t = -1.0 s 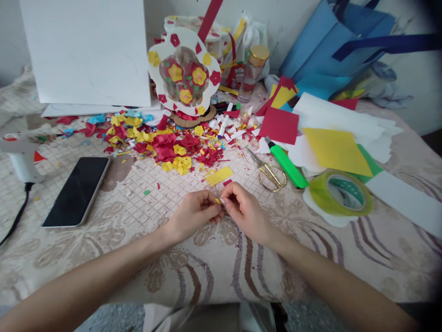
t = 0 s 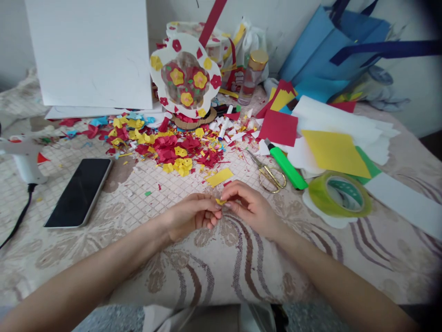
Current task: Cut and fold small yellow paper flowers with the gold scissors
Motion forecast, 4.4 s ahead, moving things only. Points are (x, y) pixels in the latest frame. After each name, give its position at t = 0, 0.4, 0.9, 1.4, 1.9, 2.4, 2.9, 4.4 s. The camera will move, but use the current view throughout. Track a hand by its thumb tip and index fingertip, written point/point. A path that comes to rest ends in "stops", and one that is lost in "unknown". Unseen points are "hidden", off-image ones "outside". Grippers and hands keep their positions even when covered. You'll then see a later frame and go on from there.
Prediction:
left hand: (223, 210)/(221, 213) (221, 205)/(220, 208) (221, 200)/(218, 204) (223, 201)/(219, 207) (225, 202)/(223, 208) (229, 212)/(225, 208) (225, 205)/(223, 207) (226, 204)/(220, 210)
right hand: (227, 203)/(223, 203) (228, 201)/(226, 203) (229, 206)/(222, 203) (228, 203)/(225, 208) (227, 200)/(226, 202) (228, 200)/(227, 202) (226, 201)/(227, 202) (233, 193)/(230, 201)

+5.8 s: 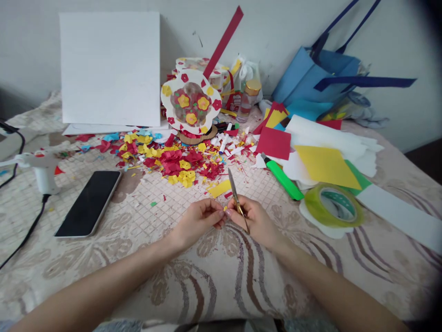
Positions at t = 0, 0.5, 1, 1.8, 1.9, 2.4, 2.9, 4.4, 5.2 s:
small yellow paper flower: (225, 208) (215, 193) (214, 194) (214, 196) (214, 196) (214, 196) (215, 198) (216, 200) (218, 204)
gold scissors: (238, 201) (232, 209) (228, 213) (227, 213) (226, 213) (231, 215) (232, 215) (239, 202) (240, 217)
left hand: (229, 212)/(224, 216) (216, 194)/(213, 198) (217, 197)/(213, 201) (217, 198)/(213, 201) (217, 198)/(213, 201) (217, 198)/(213, 202) (218, 199)/(213, 203) (220, 202)/(215, 205) (221, 207)/(218, 210)
right hand: (226, 210)/(228, 212) (225, 223)/(232, 224) (222, 225)/(233, 231) (224, 224)/(231, 234) (225, 225)/(232, 234) (228, 224)/(240, 233) (228, 224)/(242, 234) (235, 214)/(241, 223) (234, 229)/(253, 233)

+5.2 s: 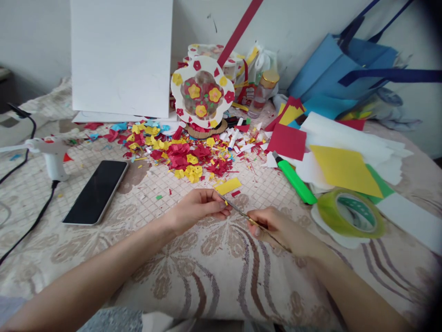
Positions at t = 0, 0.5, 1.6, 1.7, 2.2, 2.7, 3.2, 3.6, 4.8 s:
small yellow paper flower: (226, 203) (226, 203) (225, 201) (225, 202) (229, 206) (222, 197) (219, 196) (220, 196) (220, 192)
gold scissors: (250, 219) (250, 219) (249, 218) (251, 208) (260, 197) (256, 208) (252, 220) (251, 220) (250, 214)
left hand: (230, 206)/(226, 209) (229, 207)/(226, 209) (229, 204)/(224, 206) (230, 204)/(223, 207) (235, 209)/(228, 210) (225, 198)/(220, 201) (221, 194)/(218, 196) (222, 195)/(216, 197) (218, 190)/(220, 188)
right hand: (242, 231)/(262, 236) (243, 231)/(265, 235) (241, 226)/(260, 233) (243, 216)/(258, 225) (242, 211)/(243, 211) (256, 218)/(250, 220) (248, 230)/(269, 237) (245, 232)/(268, 237) (242, 222)/(263, 231)

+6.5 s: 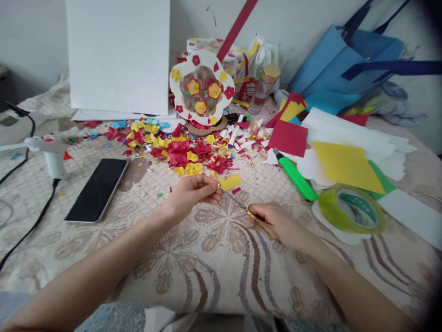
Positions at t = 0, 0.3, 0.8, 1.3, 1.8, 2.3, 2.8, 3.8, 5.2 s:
small yellow paper flower: (218, 186) (219, 186) (219, 186) (218, 186) (218, 186) (219, 189) (219, 189) (220, 187) (233, 209)
gold scissors: (249, 212) (249, 213) (249, 212) (249, 213) (249, 213) (250, 214) (249, 214) (268, 185) (273, 184)
left hand: (220, 187)/(217, 187) (221, 187)/(217, 186) (220, 188)/(217, 187) (220, 187)/(217, 187) (219, 186)/(217, 185) (219, 189)/(219, 188) (218, 189)/(219, 189) (220, 187)/(219, 186) (232, 210)/(236, 201)
right hand: (242, 220)/(259, 229) (242, 219)/(259, 228) (242, 221)/(259, 229) (241, 219)/(257, 228) (243, 225)/(259, 230) (243, 222)/(258, 230) (243, 222)/(260, 231) (264, 193)/(275, 196) (236, 210)/(238, 212)

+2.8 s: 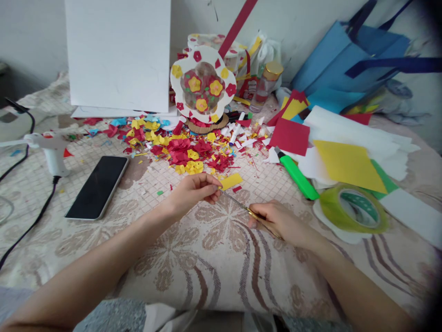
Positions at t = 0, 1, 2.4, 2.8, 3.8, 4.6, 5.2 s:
small yellow paper flower: (220, 187) (221, 185) (235, 207) (236, 206) (236, 206) (234, 204) (238, 202)
gold scissors: (250, 212) (269, 184) (272, 182) stops
left hand: (219, 187)/(220, 188) (221, 185)/(220, 185) (232, 208)/(236, 200) (234, 206)/(234, 200) (228, 209)/(237, 203) (228, 208)/(233, 197) (236, 208)/(234, 199)
right hand: (244, 220)/(260, 230) (264, 192)/(276, 195) (237, 209)/(239, 210) (241, 209)/(240, 210) (235, 206)/(239, 212) (234, 210)/(232, 212) (240, 209)/(244, 214)

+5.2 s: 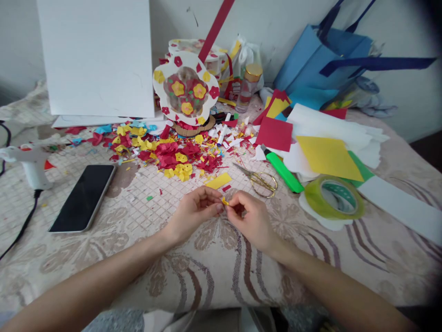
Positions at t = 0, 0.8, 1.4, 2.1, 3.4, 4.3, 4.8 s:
small yellow paper flower: (224, 201) (221, 200) (219, 206) (184, 169) stops
yellow paper rectangle: (218, 181) (218, 181) (218, 181) (218, 181) (227, 186) (225, 196) (226, 199)
left hand: (224, 207)/(222, 199) (222, 204)/(220, 198) (220, 210)/(221, 200) (186, 169)/(184, 168) (215, 194)/(222, 183) (221, 201)/(216, 191) (225, 206)/(217, 195)
right hand: (229, 208)/(232, 212) (227, 205)/(226, 209) (223, 202)/(225, 210) (226, 198)/(226, 210) (233, 192)/(227, 183) (231, 200)/(227, 180) (228, 204)/(223, 191)

